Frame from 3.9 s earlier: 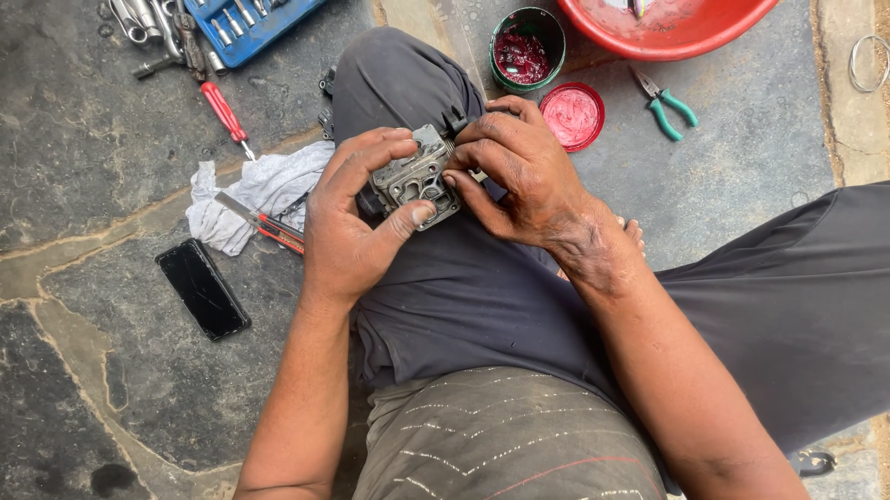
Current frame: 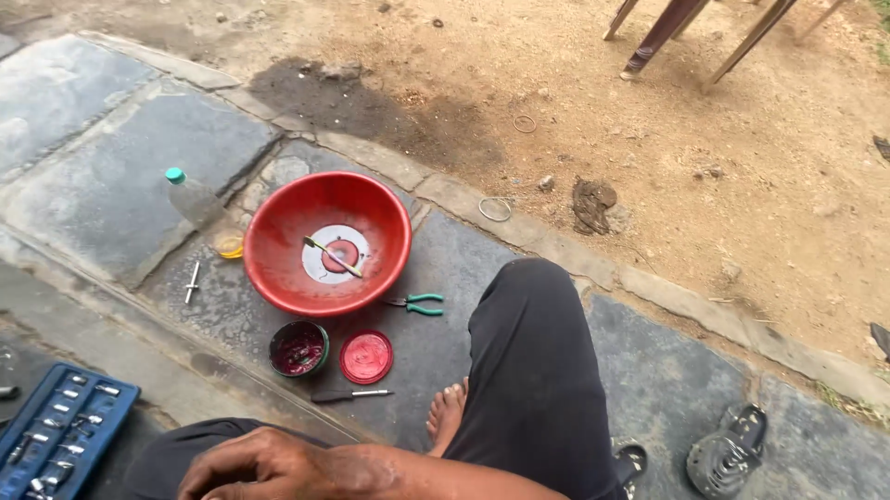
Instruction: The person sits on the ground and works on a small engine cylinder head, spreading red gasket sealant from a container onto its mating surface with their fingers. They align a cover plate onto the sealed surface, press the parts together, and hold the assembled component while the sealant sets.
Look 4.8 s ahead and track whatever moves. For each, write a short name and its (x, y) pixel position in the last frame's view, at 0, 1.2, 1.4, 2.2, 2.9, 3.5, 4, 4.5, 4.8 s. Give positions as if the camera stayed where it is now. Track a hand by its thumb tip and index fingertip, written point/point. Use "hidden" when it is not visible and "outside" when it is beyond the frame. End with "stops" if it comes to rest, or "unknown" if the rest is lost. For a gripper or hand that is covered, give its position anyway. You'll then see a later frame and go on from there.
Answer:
right hand: outside outside/(247, 496) outside outside outside/(229, 496) outside outside (258, 494)/(236, 494) outside

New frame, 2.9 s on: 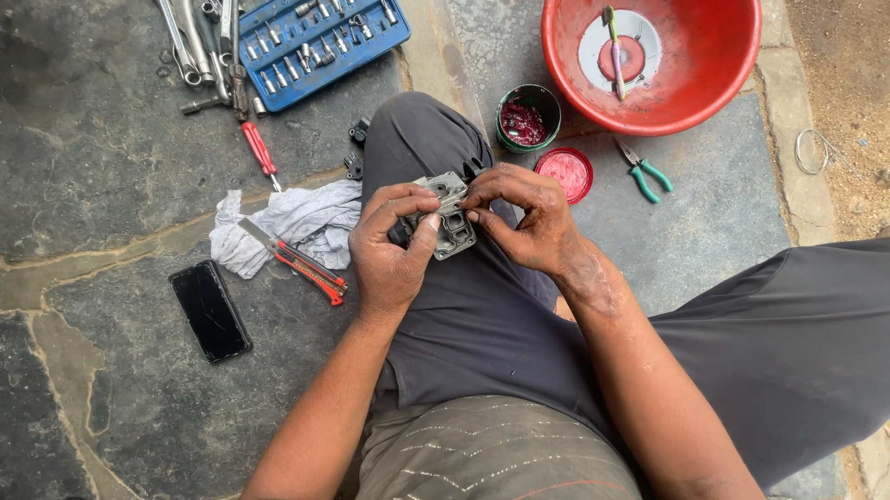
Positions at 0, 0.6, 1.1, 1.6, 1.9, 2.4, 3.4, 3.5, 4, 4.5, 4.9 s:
left hand: (434, 218)/(434, 205) (445, 222)/(438, 206) (445, 220)/(441, 206) (446, 217)/(440, 203) (445, 213)/(439, 200) (446, 210)/(448, 197) (445, 202)/(446, 187) stops
right hand: (471, 218)/(469, 204) (470, 220)/(465, 209) (477, 226)/(465, 213) (481, 222)/(476, 208) (476, 226)/(456, 210) (463, 224)/(463, 206) (463, 216)/(466, 202) (464, 217)/(461, 201) (457, 225)/(459, 205) stops

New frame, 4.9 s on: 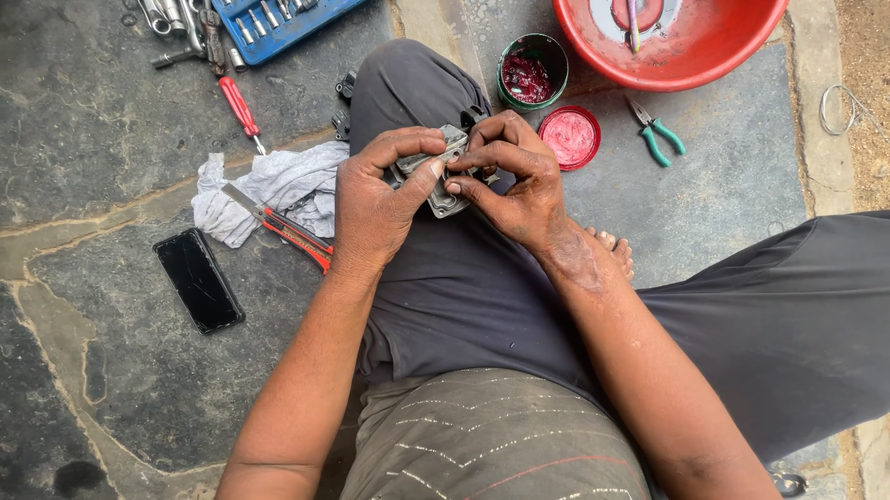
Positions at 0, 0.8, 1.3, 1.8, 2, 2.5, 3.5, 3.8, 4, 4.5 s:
small grey metal engine part (throttle body): (441, 169) (480, 150) (463, 164) (449, 208) (447, 198) (445, 198) (440, 194) stops
left hand: (437, 167)/(439, 149) (453, 150)/(451, 122) (437, 197)/(421, 161) (402, 219)/(388, 189) (426, 206)/(418, 172) (432, 209)/(428, 175) (430, 207)/(430, 181) (426, 206)/(422, 182) stops
right hand: (447, 191)/(454, 165) (526, 145)/(522, 84) (468, 234)/(480, 127) (455, 252)/(450, 176) (454, 249)/(454, 176) (452, 255)/(453, 195) (454, 247)/(448, 209) (450, 244)/(437, 206) (451, 245)/(435, 203) (460, 241)/(443, 206)

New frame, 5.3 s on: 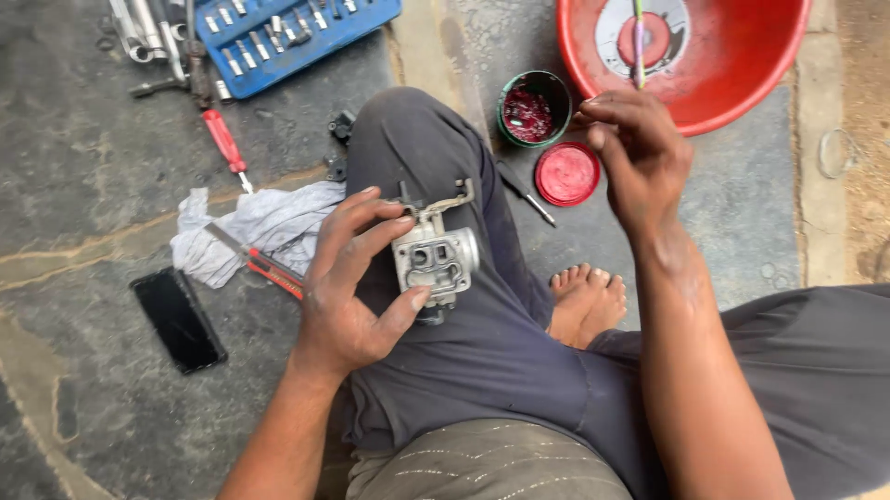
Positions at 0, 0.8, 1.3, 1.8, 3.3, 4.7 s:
small grey metal engine part (throttle body): (432, 258) (401, 259) (409, 253) (431, 262) (439, 258) (439, 256)
left hand: (422, 291)/(401, 225) (412, 319)/(376, 230) (414, 309)/(386, 219) (429, 275)/(413, 222) (449, 316)/(420, 220) (447, 310)/(416, 217)
right hand: (573, 149)/(577, 123) (509, 175)/(511, 133) (521, 180)/(525, 119) (471, 310)/(484, 197) (449, 315)/(425, 250) (436, 340)/(413, 252)

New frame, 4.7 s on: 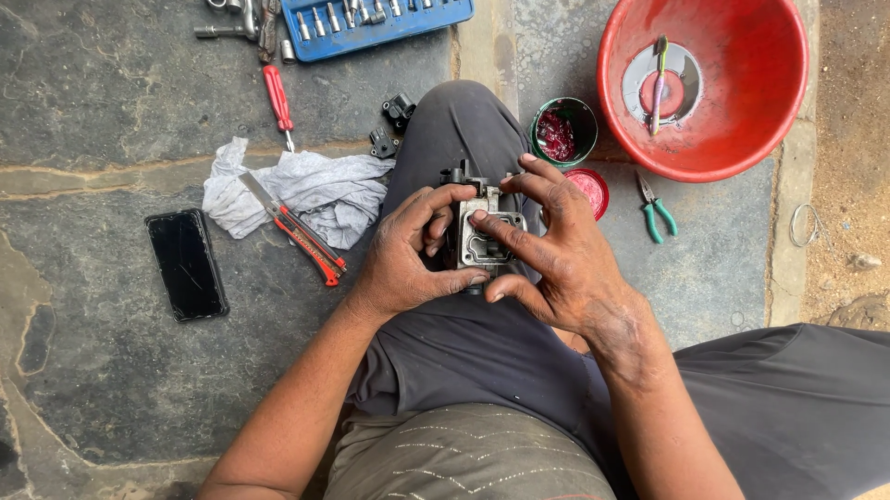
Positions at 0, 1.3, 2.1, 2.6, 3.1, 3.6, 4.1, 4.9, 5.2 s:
right hand: (484, 304)/(477, 217) (502, 331)/(482, 244) (503, 322)/(495, 239) (512, 322)/(504, 244) (507, 323)/(499, 255) (499, 312)/(498, 244) (491, 302)/(499, 237) (495, 313)/(505, 246) (488, 318)/(492, 243)

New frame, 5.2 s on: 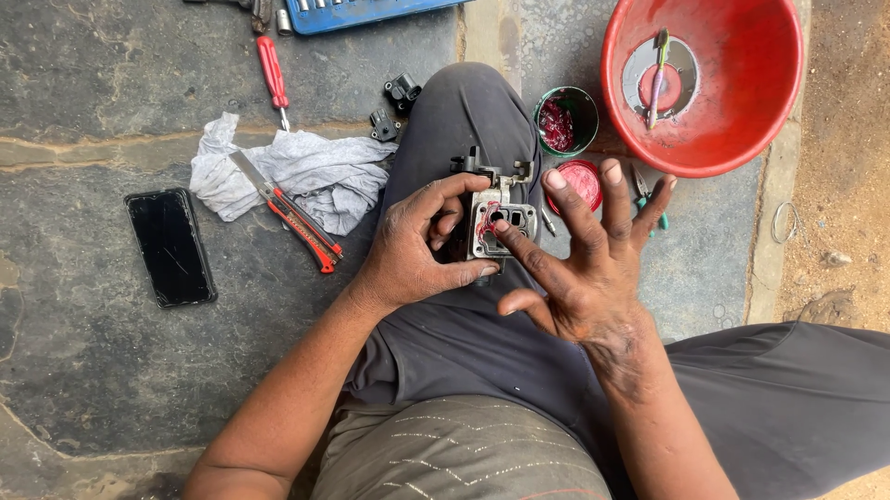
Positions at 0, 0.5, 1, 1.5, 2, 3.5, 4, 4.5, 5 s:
small grey metal engine part (throttle body): (501, 225) (498, 226) (497, 224) (499, 223) (489, 216) (473, 214) (475, 216) (473, 217) (479, 199)
left hand: (491, 271)/(485, 181) (488, 271)/(484, 183) (491, 274)/(483, 183) (489, 275)/(483, 183) (480, 267)/(474, 179) (461, 266)/(451, 181) (462, 266)/(454, 182) (462, 269)/(453, 184) (467, 246)/(457, 151)
right hand: (495, 306)/(498, 229) (499, 326)/(495, 250) (511, 285)/(513, 197) (527, 268)/(503, 199) (611, 192)/(594, 157) (556, 152)/(581, 144) (618, 138)/(588, 134) (567, 143)/(575, 139) (569, 161)/(577, 154)

